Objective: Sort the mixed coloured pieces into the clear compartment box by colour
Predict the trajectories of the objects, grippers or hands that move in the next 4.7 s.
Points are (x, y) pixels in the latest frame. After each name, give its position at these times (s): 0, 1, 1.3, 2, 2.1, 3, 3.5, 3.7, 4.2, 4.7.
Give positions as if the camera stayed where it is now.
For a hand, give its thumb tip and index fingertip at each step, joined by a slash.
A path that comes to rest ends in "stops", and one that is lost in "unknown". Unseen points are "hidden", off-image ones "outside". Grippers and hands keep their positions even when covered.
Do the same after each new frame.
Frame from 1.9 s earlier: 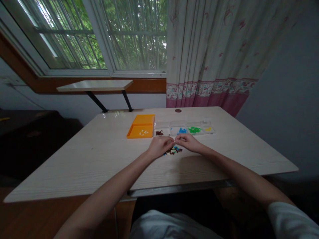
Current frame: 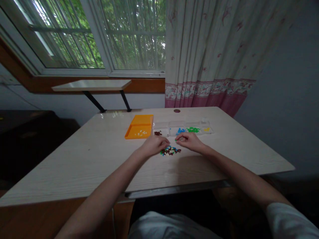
small blue piece: hidden hidden hidden hidden hidden hidden (170, 141) (172, 143) (176, 136) (182, 132)
left hand: (168, 144)/(168, 143) (163, 147)/(170, 147) (165, 147)/(170, 148) (162, 148)/(168, 148) (162, 147)/(167, 148) (163, 147)/(165, 148) (169, 143)/(169, 145) (171, 143)/(171, 144) (167, 141)/(172, 142) (166, 144)/(169, 145)
right hand: (177, 142)/(177, 141) (180, 137)/(179, 137) (180, 136)/(179, 136) (185, 132)/(184, 132) (186, 131)/(185, 131) (180, 142)/(178, 142) (176, 143)/(175, 143) (173, 145)/(173, 144) (177, 139)/(176, 139) (183, 133)/(181, 132)

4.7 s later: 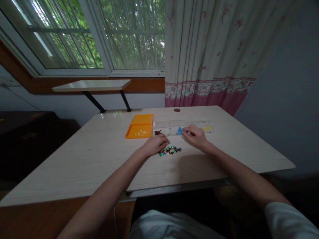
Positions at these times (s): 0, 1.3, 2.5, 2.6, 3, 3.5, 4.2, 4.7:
left hand: (166, 144)/(169, 144) (163, 143)/(165, 143) (171, 138)/(170, 140) (172, 138)/(170, 141) (170, 141)/(169, 144) (166, 146)/(168, 148) (166, 144)/(164, 145) (167, 144)/(166, 145)
right hand: (183, 133)/(181, 132) (185, 131)/(183, 130) (174, 141)/(173, 138) (174, 141)/(173, 139) (178, 136)/(176, 136) (186, 130)/(184, 129) stops

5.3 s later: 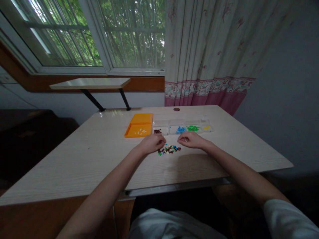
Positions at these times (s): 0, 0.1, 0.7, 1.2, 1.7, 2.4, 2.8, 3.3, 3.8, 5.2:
small blue piece: hidden hidden (174, 145) (171, 141) (171, 141) (182, 128) (182, 128) hidden hidden hidden
right hand: (180, 142)/(179, 142) (179, 145)/(178, 145) (175, 147)/(174, 148) (173, 144)/(172, 143) (172, 144)/(171, 142) (184, 129)/(182, 129) (184, 129)/(182, 128) (185, 127)/(184, 127) (184, 129)/(183, 130) (172, 144)/(172, 143)

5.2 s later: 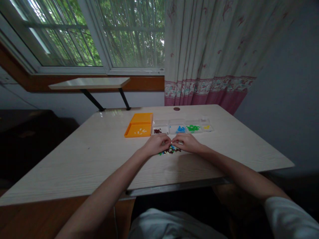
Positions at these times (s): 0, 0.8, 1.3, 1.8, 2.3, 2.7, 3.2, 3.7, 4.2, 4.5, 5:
small white piece: (171, 141) (168, 133) (148, 126) hidden hidden hidden hidden hidden hidden hidden hidden
small green piece: hidden hidden hidden hidden (173, 140) (172, 140) (175, 135) (180, 131) (180, 131) (189, 126) hidden
left hand: (170, 144)/(170, 144) (167, 134)/(167, 134) (148, 128)/(148, 128) (149, 130)/(149, 129) (172, 143)/(171, 142) (170, 142)/(170, 142) (169, 142)/(170, 141) (168, 145)/(170, 146) stops
right hand: (173, 144)/(173, 143) (174, 144)/(170, 142) (174, 145)/(172, 145) (174, 143)/(174, 143) (172, 142)/(173, 142) (173, 142)/(173, 141) (176, 138)/(175, 137) (180, 133)/(179, 132) (182, 132)/(180, 131) (191, 127)/(189, 126) (182, 135)/(179, 135)

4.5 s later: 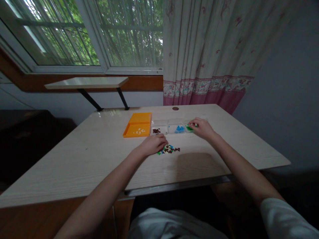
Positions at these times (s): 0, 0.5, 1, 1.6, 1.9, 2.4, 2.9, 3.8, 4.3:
left hand: (165, 144)/(167, 145) (166, 145)/(168, 145) (168, 142)/(169, 143) (170, 141)/(170, 141) (169, 142)/(169, 141) (170, 150)/(171, 148) (169, 146)/(171, 147) (169, 136)/(169, 139) (171, 138)/(169, 142)
right hand: (189, 126)/(188, 126) (180, 135)/(178, 135) (174, 142)/(172, 142) (172, 142)/(171, 142) (176, 138)/(174, 137) (182, 131)/(180, 130) (182, 131)/(180, 130) (177, 137)/(175, 135) (172, 141)/(173, 139)

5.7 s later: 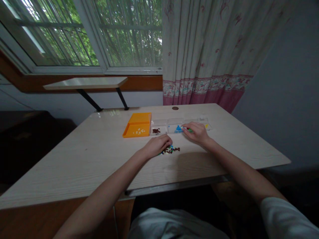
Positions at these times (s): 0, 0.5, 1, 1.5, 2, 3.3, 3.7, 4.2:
small white piece: (182, 127) (185, 124) (149, 126) hidden hidden hidden hidden hidden
left hand: (169, 143)/(170, 145) (169, 144)/(167, 145) (167, 144)/(164, 145) (166, 141)/(165, 142) (168, 140)/(167, 140) (165, 139)/(165, 140) (162, 142)/(161, 143) (163, 154)/(157, 151)
right hand: (183, 130)/(182, 128) (187, 126)/(185, 124) (150, 127)/(150, 126) (164, 130)/(163, 130) (171, 140)/(170, 139) (183, 126)/(182, 125) (186, 127)/(184, 127) (179, 151)/(178, 148)

